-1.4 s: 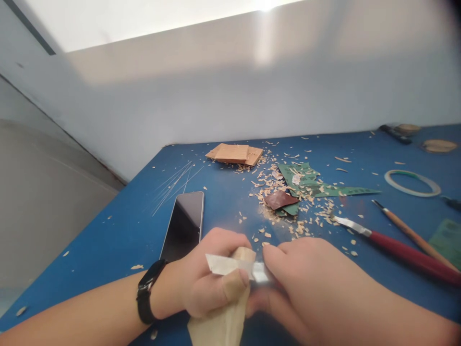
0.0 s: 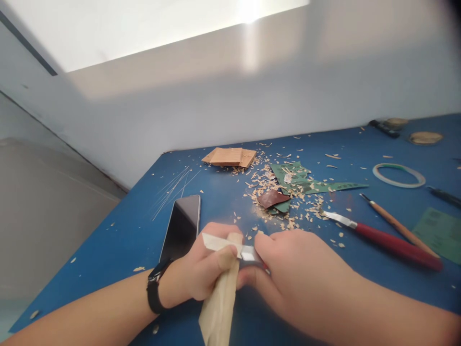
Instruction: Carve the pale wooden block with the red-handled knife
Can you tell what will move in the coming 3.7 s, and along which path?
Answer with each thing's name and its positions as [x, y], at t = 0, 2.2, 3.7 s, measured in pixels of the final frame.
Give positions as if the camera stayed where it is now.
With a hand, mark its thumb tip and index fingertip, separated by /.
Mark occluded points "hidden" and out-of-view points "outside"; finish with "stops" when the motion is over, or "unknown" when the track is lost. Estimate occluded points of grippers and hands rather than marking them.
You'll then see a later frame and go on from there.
pale wooden block: [223, 293] [224, 292] [226, 306]
red-handled carving knife: [255, 255] [258, 248] [265, 258]
left hand: [242, 246]/[229, 266] [241, 234]/[237, 260] [252, 261]/[240, 267]
right hand: [240, 268]/[261, 269] [246, 265]/[269, 275] [245, 277]/[279, 273]

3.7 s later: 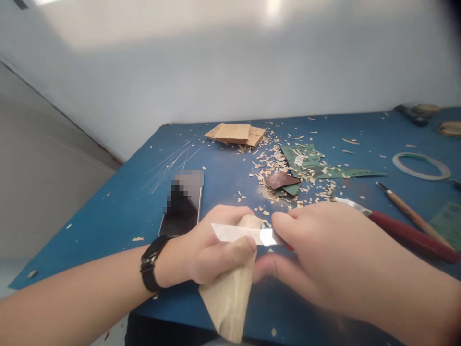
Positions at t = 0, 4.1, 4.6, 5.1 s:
red-handled carving knife: [272, 237] [264, 236] [266, 248] [264, 251]
left hand: [266, 240]/[247, 244] [252, 230]/[246, 235] [270, 260]/[261, 239] [272, 266]/[257, 239]
right hand: [250, 255]/[287, 253] [255, 254]/[265, 256] [269, 258]/[268, 271] [257, 276]/[277, 271]

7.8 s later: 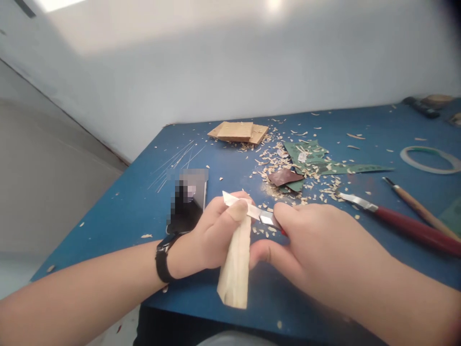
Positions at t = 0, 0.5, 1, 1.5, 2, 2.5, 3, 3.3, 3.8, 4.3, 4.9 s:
pale wooden block: [237, 257] [231, 271] [233, 268] [237, 258] [232, 259] [221, 251] [228, 254] [229, 253] [229, 254] [231, 251] [220, 252]
red-handled carving knife: [272, 219] [271, 222] [270, 226] [269, 229] [268, 223] [263, 223] [266, 228] [266, 225] [269, 223] [271, 221] [260, 220]
left hand: [251, 198]/[246, 225] [258, 240]/[260, 225] [262, 239]/[263, 226] [261, 217]/[250, 230] [243, 201]/[244, 227] [244, 229]/[245, 219] [252, 224]/[246, 224] [252, 222]/[241, 226] [258, 226]/[246, 225] [252, 210]/[241, 225] [237, 207]/[236, 223]

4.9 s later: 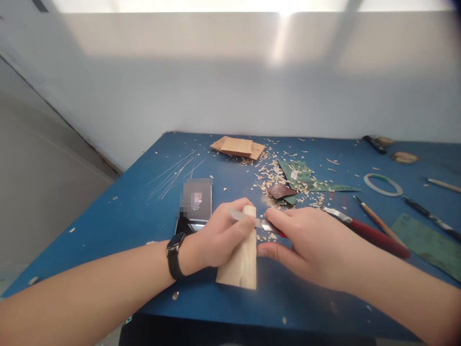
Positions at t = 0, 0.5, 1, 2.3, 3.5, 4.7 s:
red-handled carving knife: [268, 226] [260, 221] [264, 223] [262, 211] hidden [264, 233]
right hand: [256, 243]/[277, 239] [261, 226]/[268, 232] [252, 231]/[274, 235] [250, 225]/[272, 225] unknown

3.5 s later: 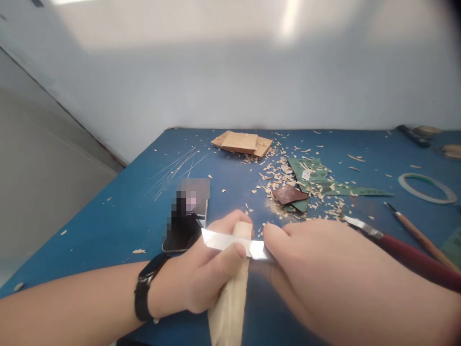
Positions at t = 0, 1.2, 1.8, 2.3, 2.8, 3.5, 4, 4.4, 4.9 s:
pale wooden block: [232, 291] [230, 293] [232, 285] [231, 285] [231, 280] [225, 295] [232, 294] [234, 290] [228, 294]
red-handled carving knife: hidden [264, 252] [264, 238] [261, 246] [263, 236] [259, 249] [260, 241] stops
left hand: [248, 240]/[245, 253] [255, 242]/[247, 252] [234, 224]/[243, 246] [253, 237]/[239, 251] [231, 217]/[238, 243] [260, 259]/[247, 257] [257, 242]/[245, 256] [256, 232]/[242, 257] [251, 238]/[237, 256]

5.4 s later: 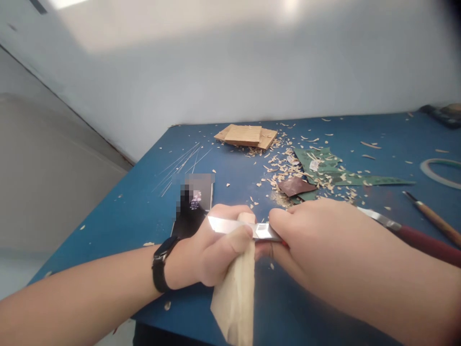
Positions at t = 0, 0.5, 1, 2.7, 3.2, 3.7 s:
pale wooden block: [238, 283] [235, 280] [229, 289] [229, 280] [235, 276] [235, 272]
red-handled carving knife: [267, 232] [267, 224] [265, 247] hidden hidden [268, 249]
left hand: [261, 236]/[247, 249] [251, 214]/[243, 246] [266, 263]/[249, 256] [260, 265]/[246, 249] [254, 223]/[243, 251] [247, 260]/[247, 231]
right hand: [286, 250]/[286, 263] [272, 239]/[280, 251] [263, 256]/[277, 267] unknown

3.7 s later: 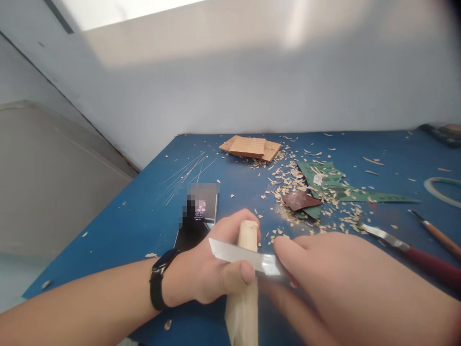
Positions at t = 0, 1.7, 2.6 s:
red-handled carving knife: [274, 266] [275, 265] [274, 254]
left hand: [259, 281]/[254, 246] [274, 273]/[253, 254] [275, 254]/[261, 258]
right hand: [261, 280]/[278, 285] [292, 285]/[281, 288] [252, 281]/[278, 281]

